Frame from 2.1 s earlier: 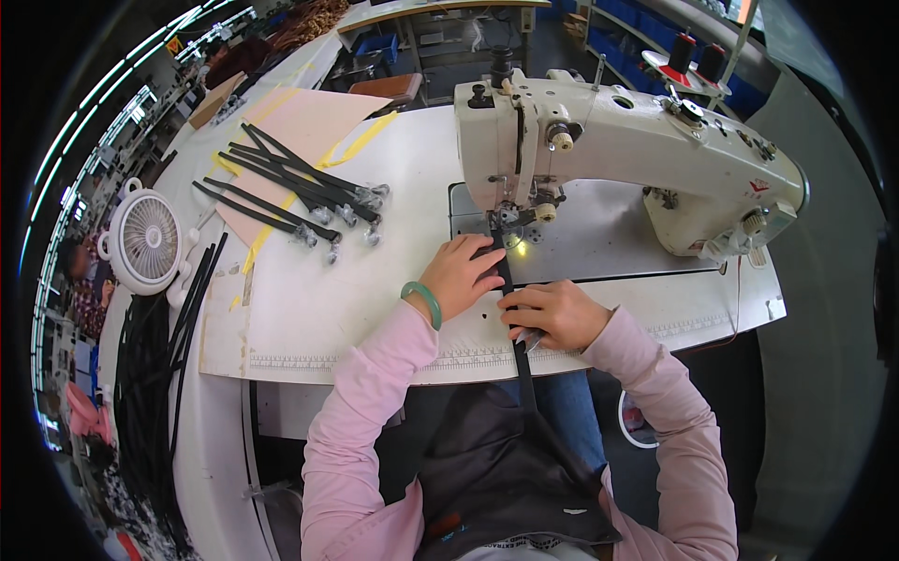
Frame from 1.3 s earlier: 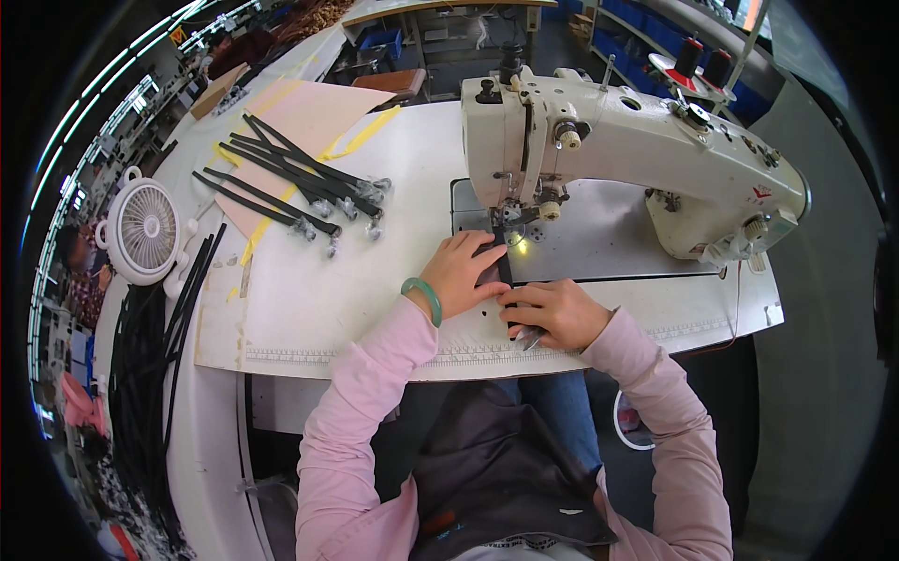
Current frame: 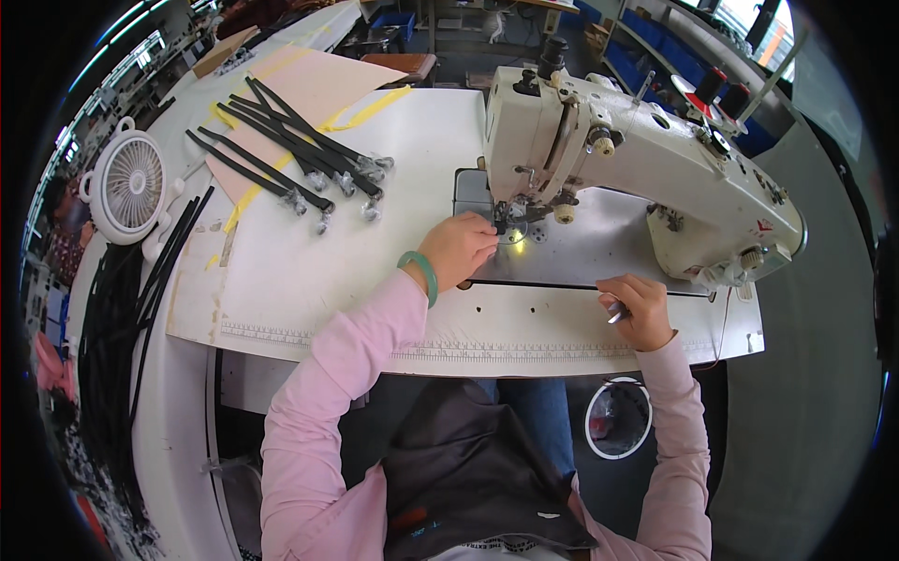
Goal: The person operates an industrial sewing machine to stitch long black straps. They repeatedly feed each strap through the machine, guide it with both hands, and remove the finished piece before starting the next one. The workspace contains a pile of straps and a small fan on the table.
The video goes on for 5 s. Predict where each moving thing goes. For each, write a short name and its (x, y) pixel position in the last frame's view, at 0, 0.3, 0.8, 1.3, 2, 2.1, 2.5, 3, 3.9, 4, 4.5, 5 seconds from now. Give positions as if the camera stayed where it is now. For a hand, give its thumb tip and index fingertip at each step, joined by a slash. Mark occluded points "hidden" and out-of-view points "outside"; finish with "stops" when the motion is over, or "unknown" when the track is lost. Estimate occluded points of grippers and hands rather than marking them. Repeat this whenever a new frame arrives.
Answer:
black strap with wrapped clips: (501, 224) (501, 218) hidden hidden (468, 125) (449, 111) (429, 114) (411, 109) (423, 109) (420, 109) (409, 167) (436, 172)
left hand: (489, 249)/(494, 240) (487, 236)/(488, 231) (500, 208)/(506, 201) (490, 208)/(498, 198) (486, 204)/(485, 188) (483, 218)/(472, 209) (490, 226)/(484, 221) (481, 225)/(477, 221) (489, 222)/(485, 218) (488, 221)/(484, 219) (501, 284)/(498, 274) (513, 281)/(506, 267)
right hand: (602, 298)/(606, 287) (621, 291)/(626, 285) (820, 230)/(823, 229) (807, 232)/(806, 229) (797, 240)/(789, 244) (802, 243)/(794, 247) (797, 254)/(789, 248) (798, 234)/(790, 237) (811, 227)/(808, 227) (808, 229)/(803, 231) (799, 247)/(791, 249) (794, 268)/(787, 260)

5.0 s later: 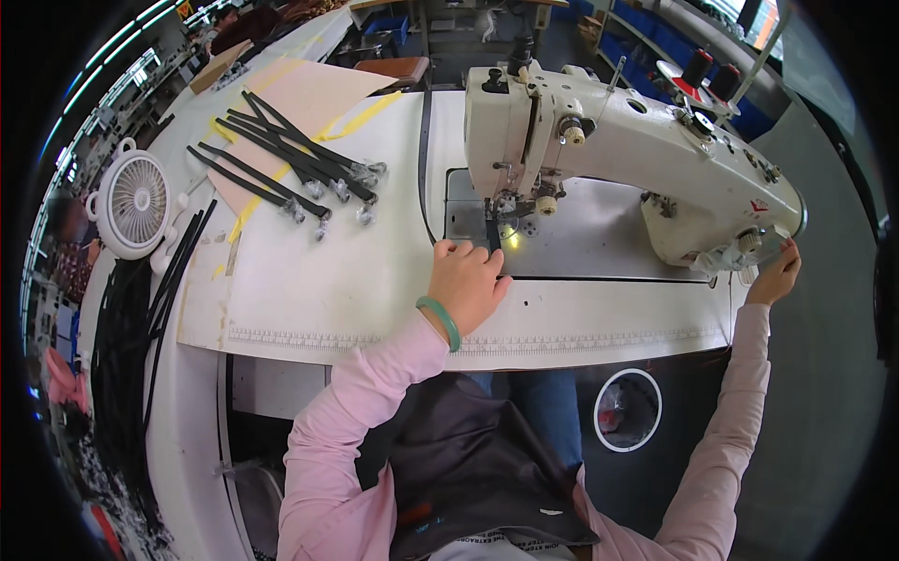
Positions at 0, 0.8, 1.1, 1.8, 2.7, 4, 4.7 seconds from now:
black strap with wrapped clips: (423, 175) (446, 357) (513, 384) (518, 376) (507, 359) (493, 276) (495, 230)
small metal thread snips: hidden (518, 314) (521, 319) (525, 341) (523, 337) (512, 338) (527, 338)
left hand: (505, 277)/(497, 263) (508, 376)/(511, 359) (511, 438)/(518, 415) (503, 432)/(494, 422) (488, 277)/(488, 244) (481, 280)/(481, 246) (493, 278)/(493, 245)
right hand: (792, 247)/(786, 239) (508, 311)/(498, 298) (509, 313)/(500, 302) (512, 335)/(507, 324) (516, 332)/(504, 319) (508, 336)/(496, 321) (521, 333)/(503, 320)

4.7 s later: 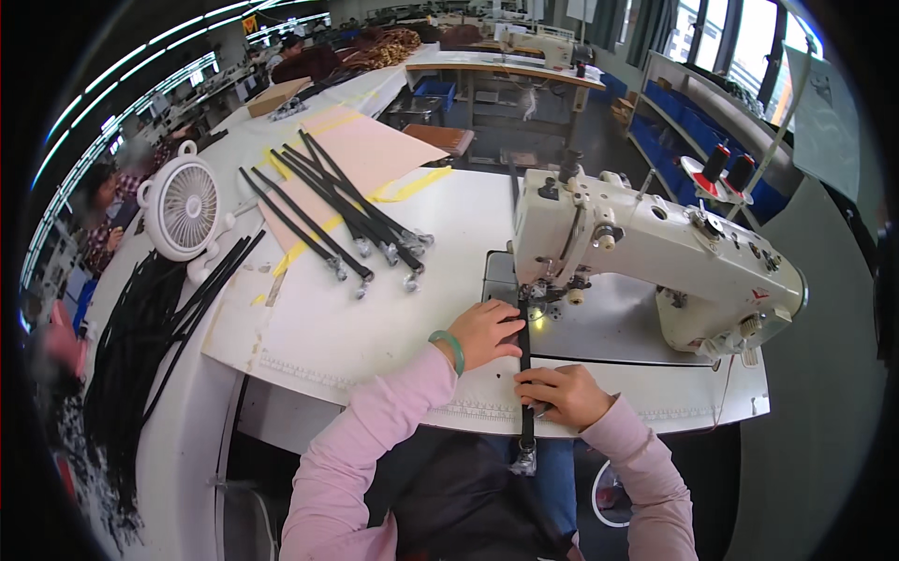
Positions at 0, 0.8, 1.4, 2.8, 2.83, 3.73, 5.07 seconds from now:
black strap with wrapped clips: (524, 311) (519, 329) (522, 318) (525, 300) stops
small metal thread snips: (542, 410) (541, 409) (544, 371) hidden hidden hidden hidden
left hand: (516, 354)/(520, 324) (510, 353)/(513, 323) (504, 338)/(516, 328) (513, 325)/(519, 315) stops
right hand: (537, 405)/(523, 392) (542, 407)/(521, 389) (546, 373)/(527, 353) (793, 317)/(787, 310) (792, 317)/(786, 311) (804, 304)/(796, 303) (800, 306)/(789, 307)

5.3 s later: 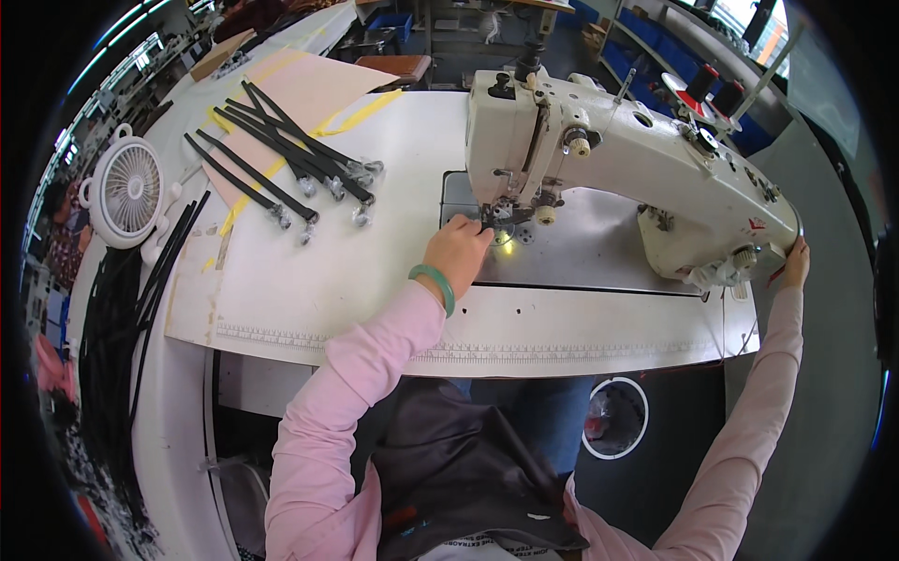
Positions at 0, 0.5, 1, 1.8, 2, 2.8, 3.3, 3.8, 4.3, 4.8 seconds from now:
black strap with wrapped clips: (486, 219) (491, 217) (483, 221) (475, 206) (452, 151) (466, 145) (466, 145) (466, 145) hidden hidden
black strap with wrapped clips: (299, 151) (299, 151) (299, 151) (299, 151) (299, 151) (258, 166) (283, 328) (437, 441) (430, 381) (434, 375)
small metal thread snips: hidden hidden hidden hidden hidden (728, 281) (473, 409) (479, 432) (581, 367) hidden
left hand: (481, 244)/(484, 239) (479, 246)/(483, 239) (478, 247)/(479, 244) (467, 244)/(475, 232) (437, 216)/(443, 206) (362, 231)/(370, 220) (461, 368)/(469, 359) (409, 271)/(430, 238) (467, 250)/(473, 234) (467, 250)/(475, 235)
right hand: (799, 233)/(792, 235) (800, 236)/(793, 236) (791, 249)/(783, 246) (796, 241)/(791, 240) (796, 216)/(793, 220) (748, 268)/(734, 258) (468, 393)/(435, 404) (456, 434)/(447, 441) (562, 352)/(555, 361) (790, 251)/(782, 243)

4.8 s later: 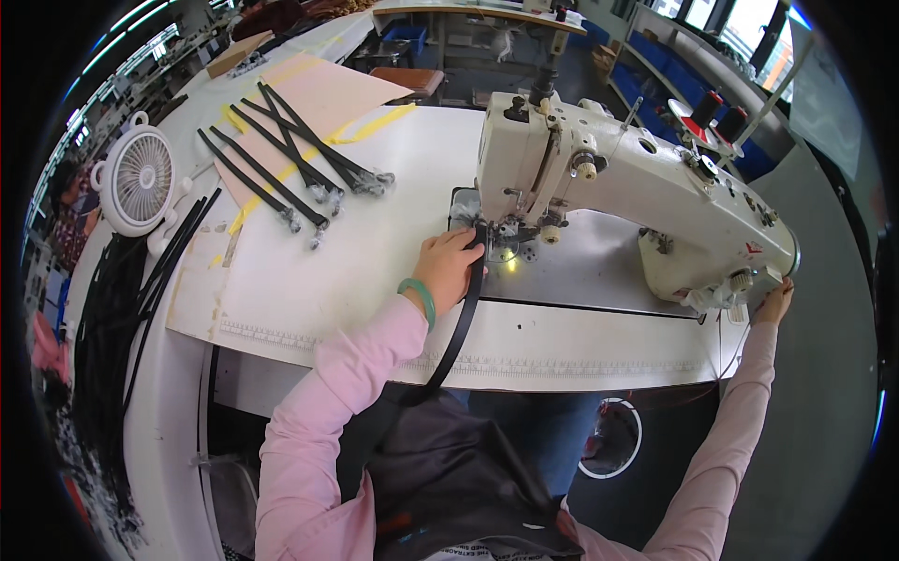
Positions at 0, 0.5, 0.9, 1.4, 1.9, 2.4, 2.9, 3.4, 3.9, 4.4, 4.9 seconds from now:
right hand: (791, 276)/(783, 269) (790, 224)/(790, 229) (793, 283)/(786, 278) (788, 278)/(781, 270) (797, 263)/(789, 268) (800, 251)/(796, 251) (790, 273)/(785, 267) (799, 233)/(798, 234) (802, 238)/(801, 242) (797, 259)/(790, 257) (786, 280)/(780, 276)

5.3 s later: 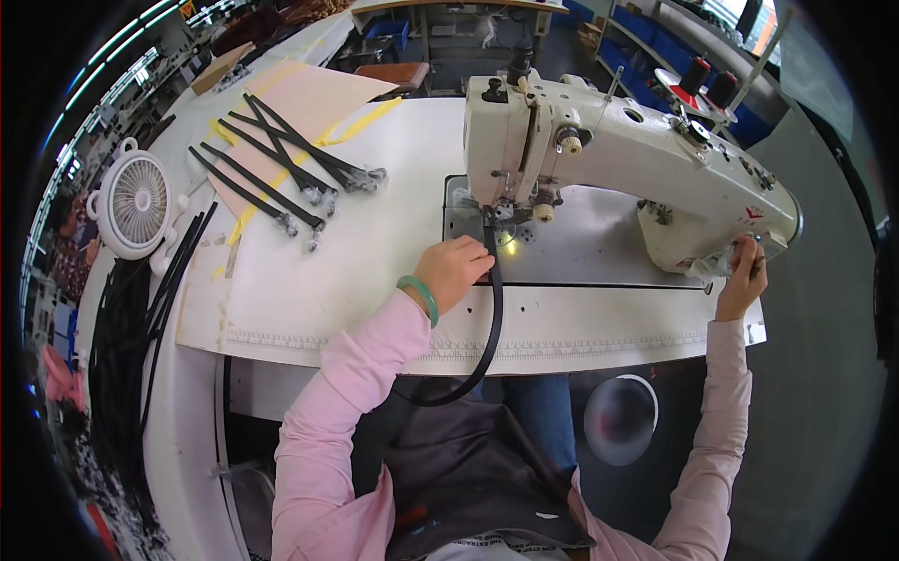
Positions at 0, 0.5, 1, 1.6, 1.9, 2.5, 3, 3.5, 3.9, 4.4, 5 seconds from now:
black strap with wrapped clips: hidden hidden (468, 175) (445, 121) (431, 151) (426, 157) (310, 135) (93, 396) hidden hidden hidden
black strap with wrapped clips: (471, 383) (491, 374) (497, 357) (488, 354) (488, 354) (493, 363) (504, 339) (503, 349) (502, 357) (503, 351) (501, 339)
small metal thread snips: (736, 258) (515, 343) (520, 340) (558, 311) (504, 218) (516, 339) (524, 323) (523, 324) (511, 334) stops
left hand: (477, 271)/(487, 260) (470, 274)/(486, 261) (458, 183)/(458, 168) (455, 168)/(446, 150) (442, 259)/(442, 221) (440, 259)/(438, 217) (265, 204)/(261, 184) (91, 440)/(96, 420) (391, 310)/(404, 293) (480, 268)/(487, 248) (486, 283)/(491, 249)
right hand: (748, 244)/(736, 242) (506, 334)/(496, 317) (508, 333)/(496, 314) (531, 308)/(532, 286) (500, 249)/(504, 226) (513, 331)/(490, 312) (520, 318)/(501, 303) (514, 320)/(500, 306) (501, 326)/(495, 311) (497, 332)/(499, 318) (501, 336)/(498, 322)

